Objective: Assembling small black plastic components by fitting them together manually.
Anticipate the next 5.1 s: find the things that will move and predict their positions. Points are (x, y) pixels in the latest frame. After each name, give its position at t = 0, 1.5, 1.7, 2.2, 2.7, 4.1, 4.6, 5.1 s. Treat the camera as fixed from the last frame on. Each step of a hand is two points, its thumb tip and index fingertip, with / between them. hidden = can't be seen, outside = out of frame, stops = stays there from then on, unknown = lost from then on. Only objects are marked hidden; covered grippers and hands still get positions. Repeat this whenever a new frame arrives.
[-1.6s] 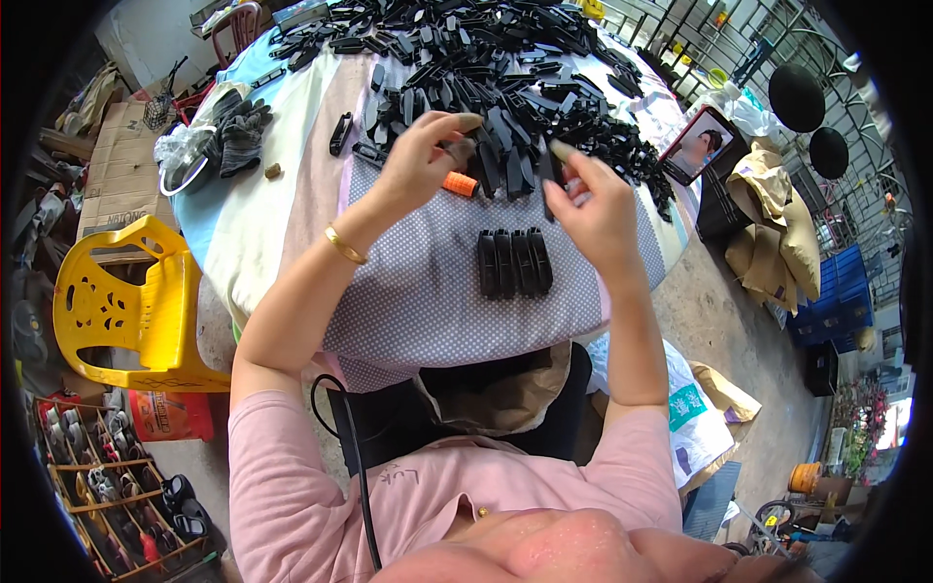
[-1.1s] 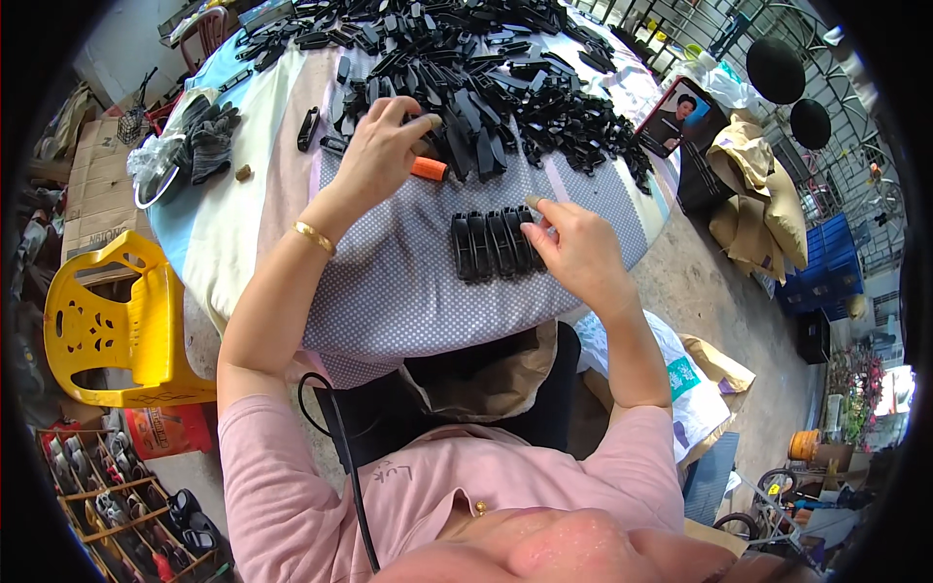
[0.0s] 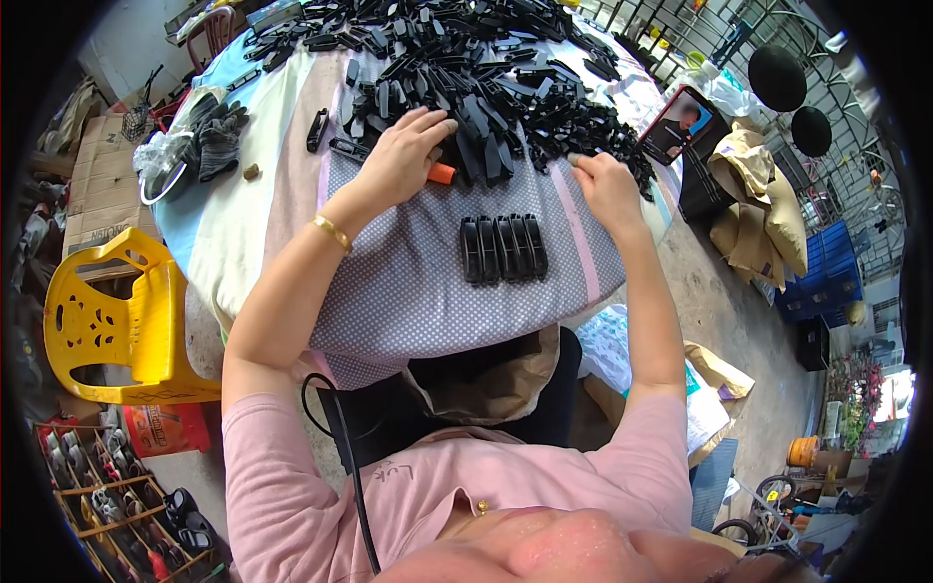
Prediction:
black plastic housing: hidden (460, 156) (466, 165) (454, 170) (481, 143) (555, 246) stops
black plastic housing: hidden hidden hidden hidden hidden (471, 149) (461, 137) (452, 139)
left hand: (438, 147)/(454, 123) (451, 140)/(459, 129) (459, 146)/(470, 133) (450, 133)/(471, 129) (460, 134)/(474, 118) (435, 168)/(434, 155) (443, 139)/(454, 121) (455, 159)/(458, 128)
right hand: (574, 176)/(576, 164) (480, 140)/(479, 126) (482, 147)/(482, 134) (471, 154)/(477, 144) (486, 154)/(494, 117) (424, 414)/(376, 311) (589, 170)/(596, 163) (557, 134)/(552, 121)

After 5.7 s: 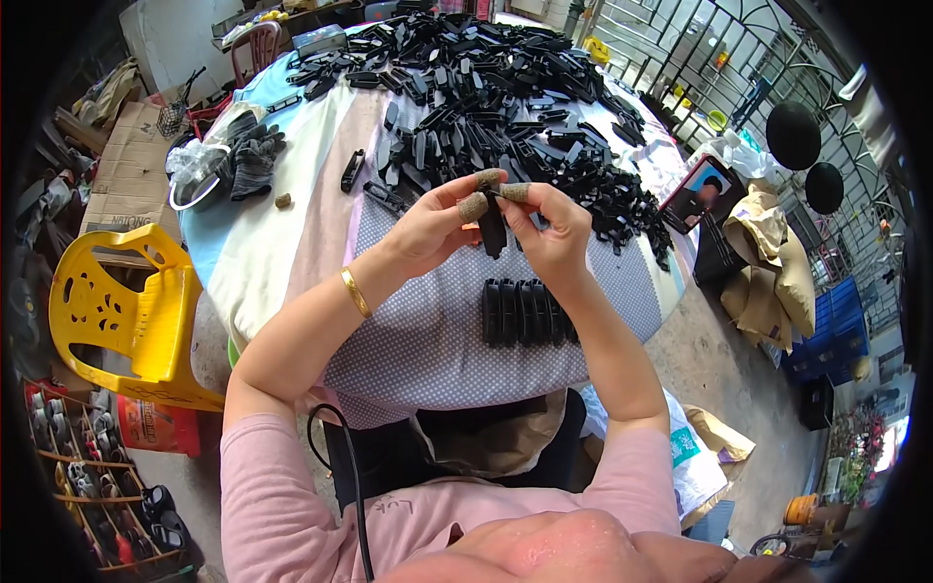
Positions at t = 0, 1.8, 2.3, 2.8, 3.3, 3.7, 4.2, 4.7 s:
black plastic housing: (491, 223) (586, 315) stops
black plastic housing: hidden hidden (484, 193) (504, 218) (498, 219) (512, 212) (601, 305) (598, 312)
left hand: (477, 198)/(499, 177) (438, 187)/(460, 168) (469, 188)/(486, 178) (495, 217)/(507, 195) (494, 219)/(502, 190) (490, 203)/(505, 184) (419, 182)/(443, 164) (433, 161)/(440, 145)
right hand: (504, 201)/(507, 193) (615, 248)/(619, 242) (576, 210)/(573, 194) (525, 201)/(526, 193) (510, 223)/(514, 209) (515, 225)/(521, 199) (602, 305)/(603, 277) (621, 242)/(626, 235)

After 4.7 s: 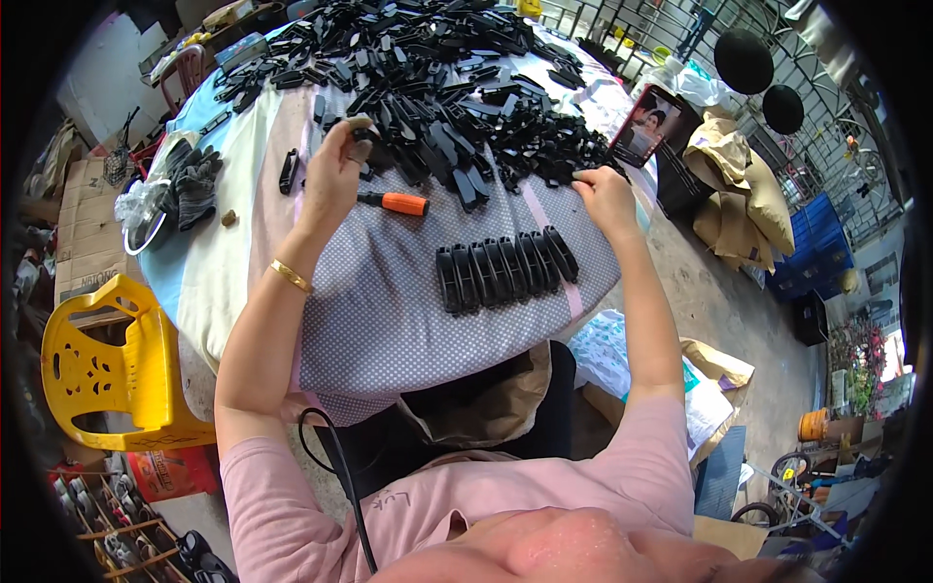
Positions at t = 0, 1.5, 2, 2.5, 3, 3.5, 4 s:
black plastic housing: (364, 137) (428, 192) (527, 166) (575, 252) stops
black plastic housing: hidden hidden hidden hidden hidden (398, 169) (422, 197)
left hand: (362, 142)/(366, 125) (417, 169)/(435, 151) (422, 174)/(427, 137) (349, 180)/(361, 153) (364, 172)/(374, 161) (388, 144)/(410, 138) (416, 169)/(441, 157)
right hand: (574, 185)/(578, 177) (440, 179)/(441, 161) (536, 194)/(534, 156) (579, 246)/(574, 229) (576, 189)/(582, 182) (488, 183)/(486, 163) (447, 176)/(449, 165)

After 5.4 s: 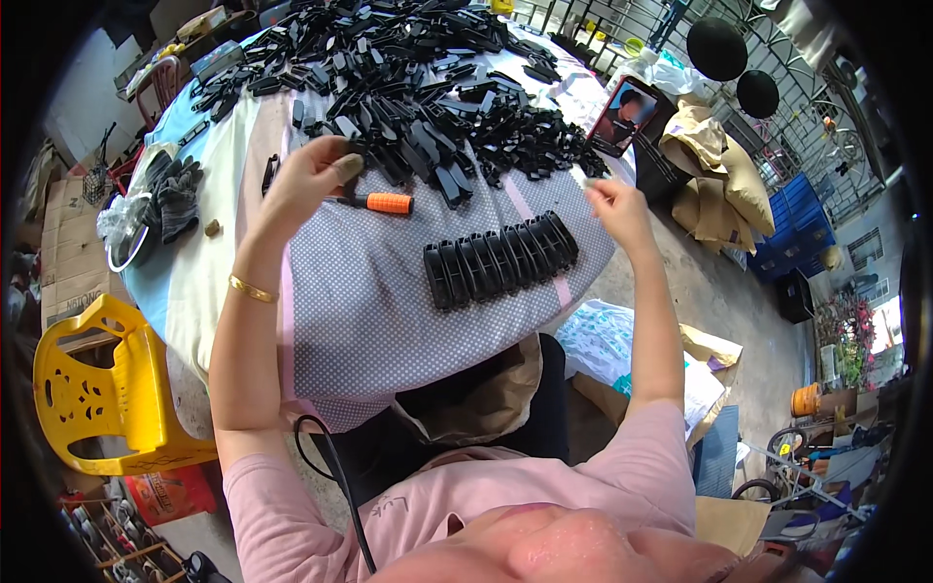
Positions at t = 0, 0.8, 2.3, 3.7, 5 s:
black plastic housing: (347, 163) (429, 207) (423, 188) (553, 241) (553, 241)
black plastic housing: hidden hidden hidden (362, 153) (399, 180)
left hand: (353, 160)/(352, 157) (422, 192)/(440, 179) (423, 185)/(441, 176) (346, 155)/(366, 145) (391, 164)/(417, 157)
right hand: (588, 200)/(586, 189) (549, 171)/(541, 166) (430, 214)/(435, 188) (537, 176)/(537, 168) (445, 170)/(443, 160)

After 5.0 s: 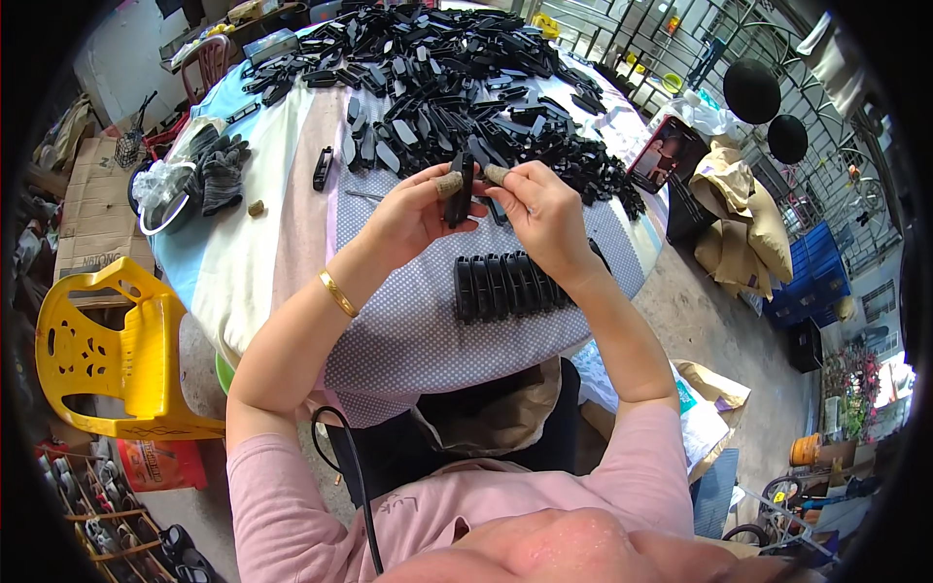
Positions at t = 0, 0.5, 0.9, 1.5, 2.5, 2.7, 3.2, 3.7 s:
black plastic housing: (459, 189) (474, 199) (468, 198) (434, 248) (438, 297) (442, 298) (451, 290) (451, 290)
black plastic housing: hidden hidden hidden hidden (436, 253) (449, 255) (450, 238) (468, 197)
left hand: (451, 173)/(475, 170) (471, 189)/(487, 172) (466, 187)/(480, 164) (404, 140)/(400, 156) (431, 255)/(443, 245) (444, 258)/(453, 248) (448, 239)/(454, 229) (458, 188)/(474, 182)
right hand: (502, 186)/(501, 176) (496, 188)/(501, 180) (485, 197)/(485, 182) (438, 247)/(434, 200) (541, 205)/(547, 196) (539, 210)/(547, 203) (542, 202)/(550, 197) (516, 205)/(507, 187)

